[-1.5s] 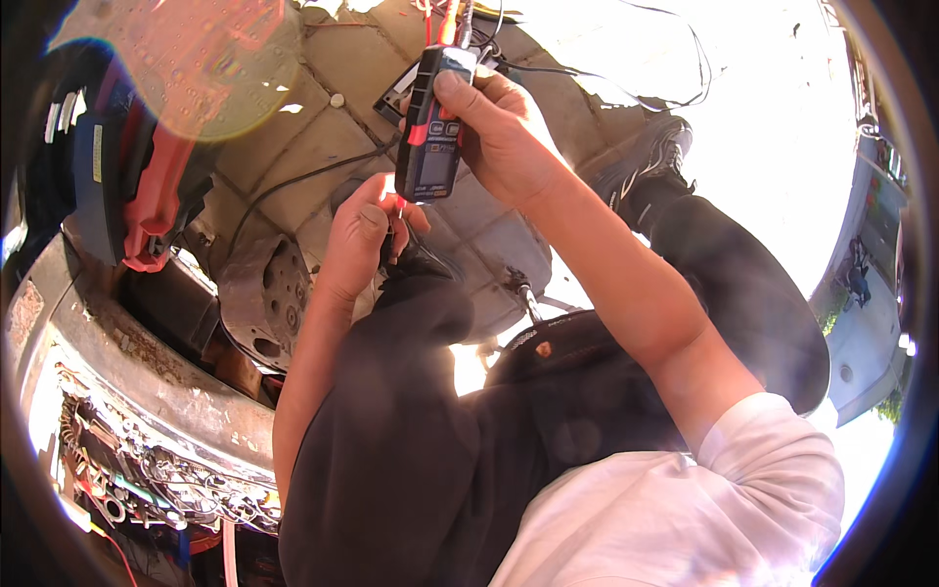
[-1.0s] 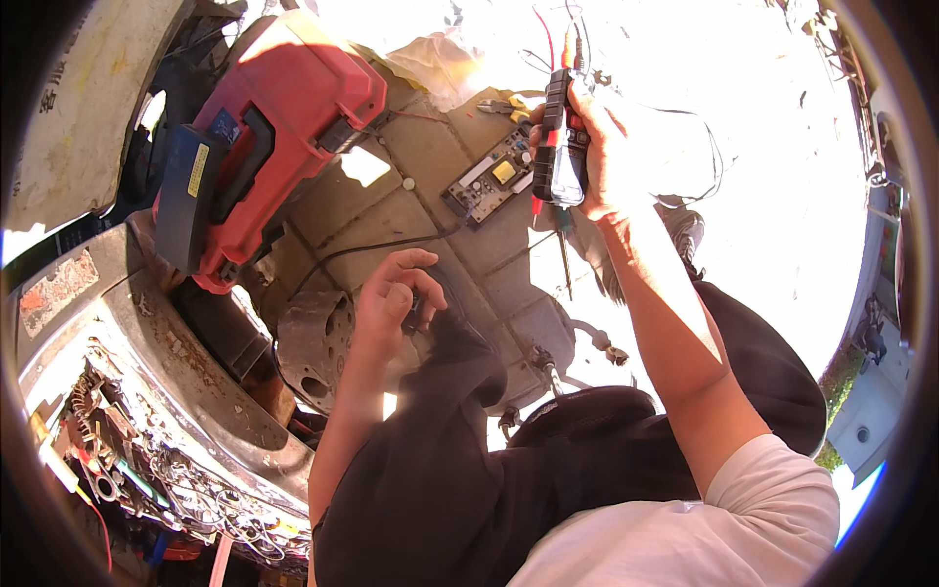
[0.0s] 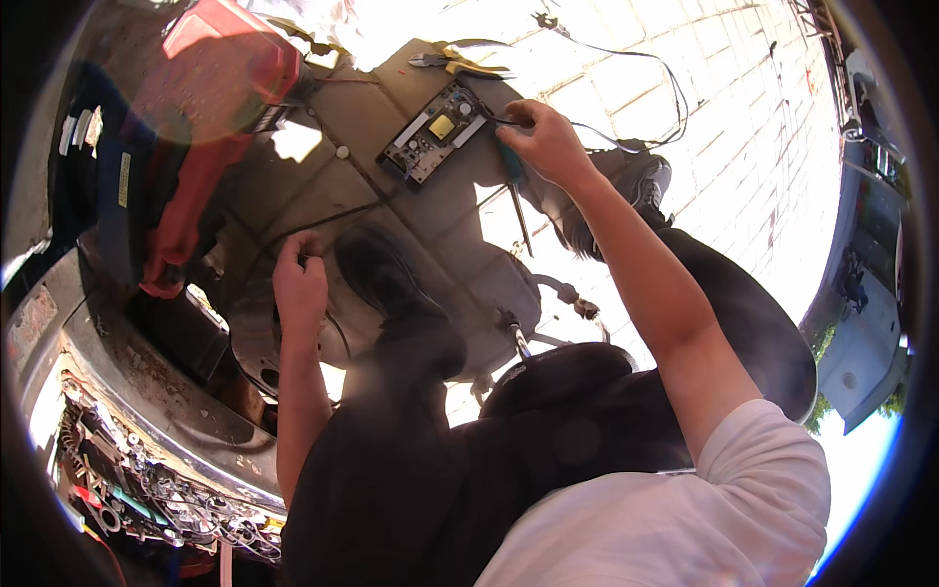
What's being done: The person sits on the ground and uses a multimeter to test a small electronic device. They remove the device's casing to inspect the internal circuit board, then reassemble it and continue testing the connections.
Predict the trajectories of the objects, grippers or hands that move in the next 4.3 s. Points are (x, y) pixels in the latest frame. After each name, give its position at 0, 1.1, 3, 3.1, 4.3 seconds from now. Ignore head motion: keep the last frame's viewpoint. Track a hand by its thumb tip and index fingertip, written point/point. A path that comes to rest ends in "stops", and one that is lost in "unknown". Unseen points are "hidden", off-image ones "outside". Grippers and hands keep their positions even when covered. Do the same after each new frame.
circuit board with yellow transformer: (436, 132) (761, 322) (861, 427) stops
black plastic device casing: (436, 138) (758, 347) (855, 446) (856, 446) (862, 450)
black cable with plug: (330, 219) (456, 341) hidden hidden hidden
left hand: (312, 259)/(314, 236) (458, 437)/(449, 352) unknown
right hand: (497, 130)/(510, 109) (755, 287)/(856, 224) unknown

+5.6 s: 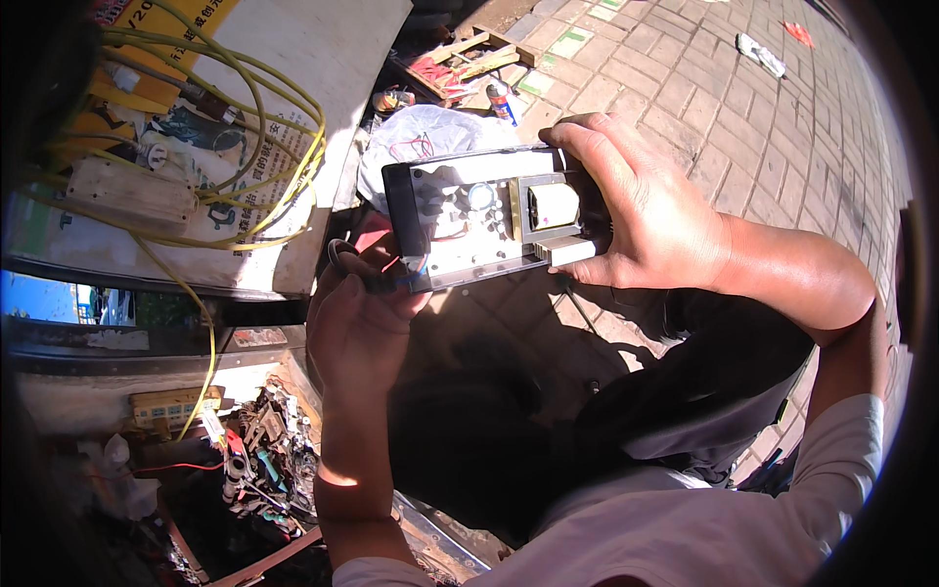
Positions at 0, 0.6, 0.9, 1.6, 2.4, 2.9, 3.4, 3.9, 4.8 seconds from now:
circuit board with yellow transformer: (496, 217) (490, 227) (480, 253) (490, 259) (513, 258) (519, 264) (560, 282) (566, 294) (518, 255)
black plastic device casing: (494, 225) (490, 235) (480, 281) (487, 290) (500, 318) (519, 333) (519, 331) (517, 348) (502, 324)
black cable with plug: (346, 261) (351, 255) (354, 267) (361, 269) (370, 271) (374, 273) (420, 303) (425, 313) (375, 251)
left hand: (339, 286)/(349, 254) (386, 263)/(390, 207) (427, 300)/(371, 196) (461, 321)/(369, 204) (474, 311)/(419, 208) (468, 321)/(421, 218) (536, 361)/(475, 211) (531, 370)/(488, 232) (438, 315)/(411, 209)
right hand: (576, 247)/(557, 133) (553, 288)/(546, 160) (546, 328)/(524, 207) (547, 314)/(513, 209) (585, 293)/(549, 192) (570, 314)/(537, 219) (542, 322)/(509, 239) (555, 328)/(531, 257) (567, 332)/(535, 197)

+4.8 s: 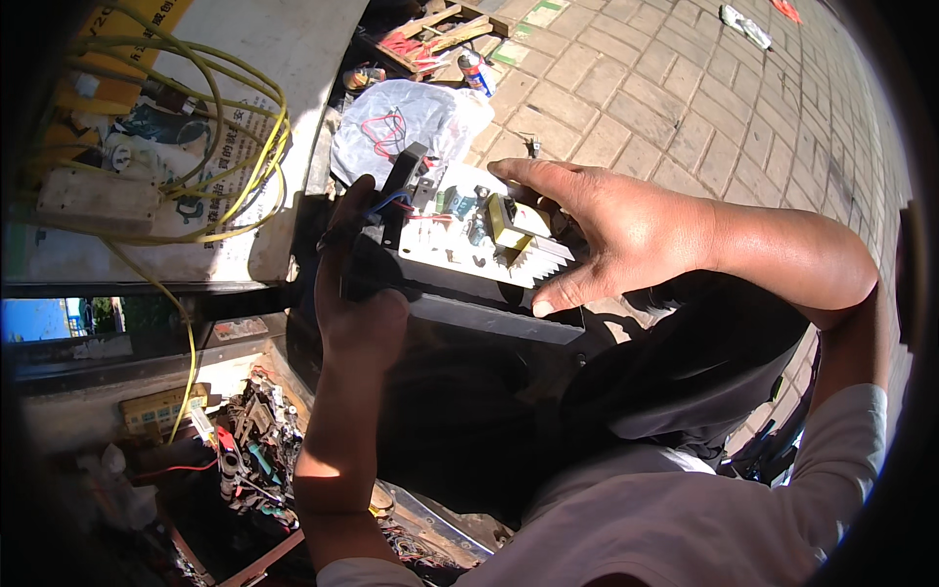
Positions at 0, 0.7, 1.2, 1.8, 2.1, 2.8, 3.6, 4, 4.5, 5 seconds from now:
circuit board with yellow transformer: (481, 227) (524, 190) (509, 198) (483, 246) (490, 234) (487, 214) stops
black plastic device casing: (469, 304) (444, 307) (444, 306) (481, 259) (491, 238) (492, 218) stops
black cable with plug: (337, 232) (366, 162) (364, 165) (429, 289) (454, 252) (454, 252) (456, 165) (456, 157) stops
left hand: (403, 296)/(372, 185) (443, 345)/(382, 182) (438, 319)/(383, 179) (474, 260)/(476, 227) (452, 283)/(447, 277) (467, 400)/(470, 407) (480, 279)/(480, 285) (503, 226)/(494, 249) (488, 244)/(490, 270) (466, 270)/(462, 282)
right hand: (543, 308)/(504, 164) (590, 125)/(522, 184) (573, 158)/(513, 182) (512, 277)/(515, 219) (518, 258)/(517, 209) (474, 327)/(476, 313) (504, 168)/(487, 181) (518, 147)/(507, 160) (510, 177)/(499, 182) (480, 189)/(478, 205)

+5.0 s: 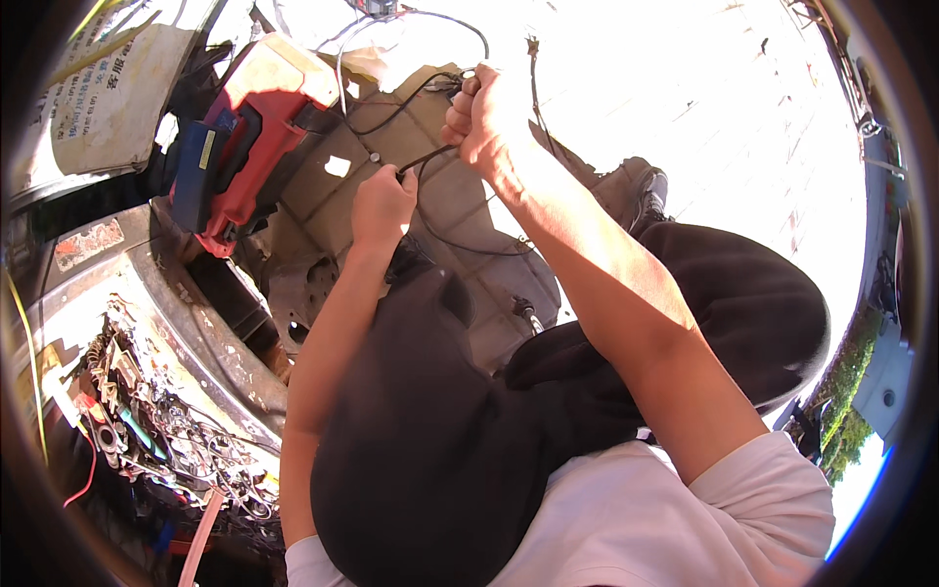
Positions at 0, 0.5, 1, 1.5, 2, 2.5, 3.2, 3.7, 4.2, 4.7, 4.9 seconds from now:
black and red multimeter: (379, 7) (379, 7) (379, 7) (379, 7) (381, 14) (432, 40) (477, 103) (465, 102) (460, 105) (453, 111) (453, 125)
black cable with plug: (433, 18) (438, 20) (405, 155) (334, 174) (336, 167) (367, 158) (359, 156) stops
black test probe: hidden hidden hidden hidden hidden (407, 105) (431, 135) hidden hidden hidden hidden
left hand: (413, 170)/(400, 184) (398, 195)/(380, 200) (262, 190)/(270, 181) (341, 224)/(327, 209) (353, 212)/(341, 199) (376, 162)/(375, 156) (405, 182)/(399, 176) (424, 196)/(420, 180) (425, 200)/(423, 183) (434, 200)/(424, 184) (438, 185)/(426, 180)
right hand: (486, 70)/(483, 91) (468, 90)/(462, 130) (389, 181)/(411, 207) (452, 126)/(458, 98) (359, 21)/(386, 11) (447, 49)/(419, 36) (500, 85)/(456, 107) (459, 98)/(441, 113) (428, 129)/(428, 124) (424, 125)/(424, 130) (421, 123)/(420, 134)

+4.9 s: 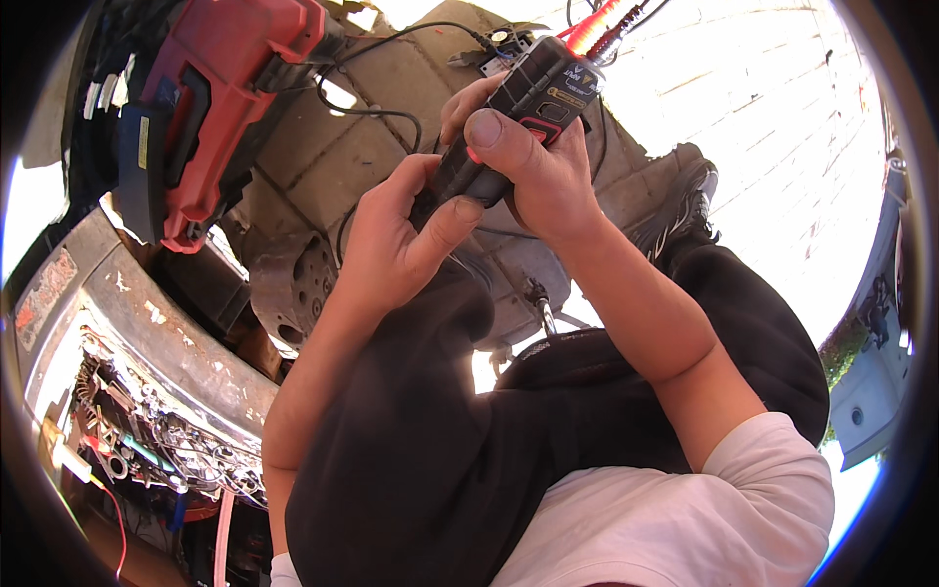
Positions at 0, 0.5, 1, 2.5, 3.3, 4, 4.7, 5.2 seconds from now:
black and red multimeter: (516, 123) (499, 118) (368, 84) outside outside outside outside (494, 1)
black cable with plug: (354, 112) (354, 109) (415, 142) (343, 84) (345, 84) (344, 85) (348, 86) (406, 129)
black test probe: hidden hidden (560, 84) (534, 34) (545, 30) (546, 8) (541, 17) (532, 18)
left hand: (480, 210)/(453, 175) (469, 199)/(443, 163) (366, 165)/(367, 152) (466, 17)/(459, 38) (466, 13)/(475, 35) (445, 9)/(474, 58) (456, 14)/(462, 61) (446, 4)/(478, 69)
right hand: (469, 125)/(457, 124) (453, 119)/(439, 128) (572, 35)/(544, 54) (514, 31)/(501, 43) (521, 28)/(506, 39) outside/(508, 10) (495, 9)/(499, 14) (490, 17)/(488, 11)

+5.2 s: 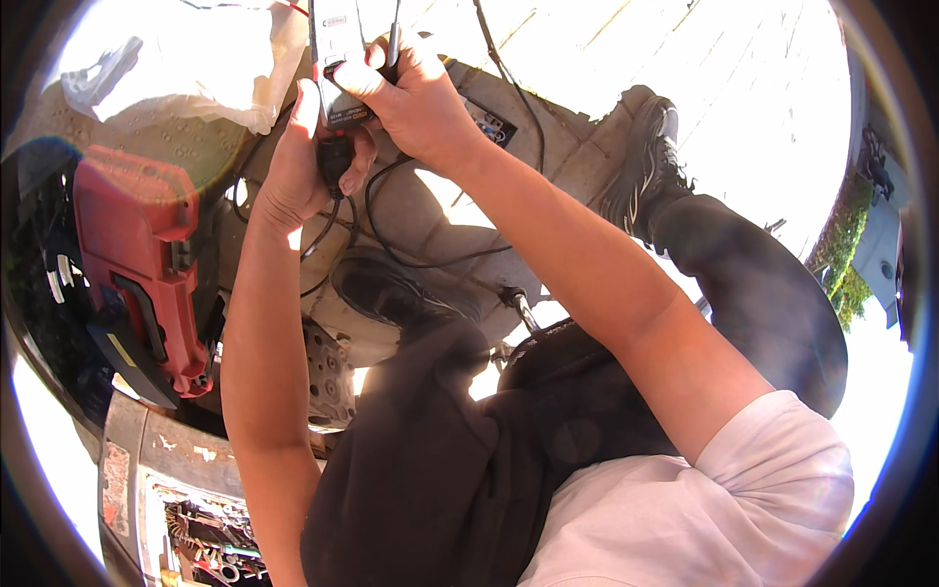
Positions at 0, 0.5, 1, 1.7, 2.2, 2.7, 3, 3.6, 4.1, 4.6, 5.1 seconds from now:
black and red multimeter: (339, 56) (324, 62) (322, 57) (351, 69) (357, 77) (313, 69) (313, 69) (312, 70) (311, 71) (319, 89) (333, 103)
black cable with plug: (323, 232) (324, 230) (322, 229) (250, 218) (252, 219) (322, 249) stops
black test probe: (393, 48) (409, 99) (430, 76) (405, 32) (446, 23) (441, 70) (427, 64) (422, 65) (417, 68) (394, 94) (398, 93)
left hand: (297, 78)/(366, 128) (285, 84)/(354, 121) (283, 76)/(355, 106) (318, 101)/(389, 140) (316, 112)/(388, 150) (274, 99)/(352, 127) (276, 97)/(352, 126) unknown
right hand: (344, 77)/(343, 63) (388, 55)/(390, 59) (402, 77)/(396, 83) (370, 51)/(346, 36) (413, 34)/(382, 10) (409, 78)/(407, 81) (393, 74)/(398, 81) (388, 75)/(394, 81) (383, 86)/(392, 89) (369, 111)/(381, 100) (374, 111)/(384, 100)

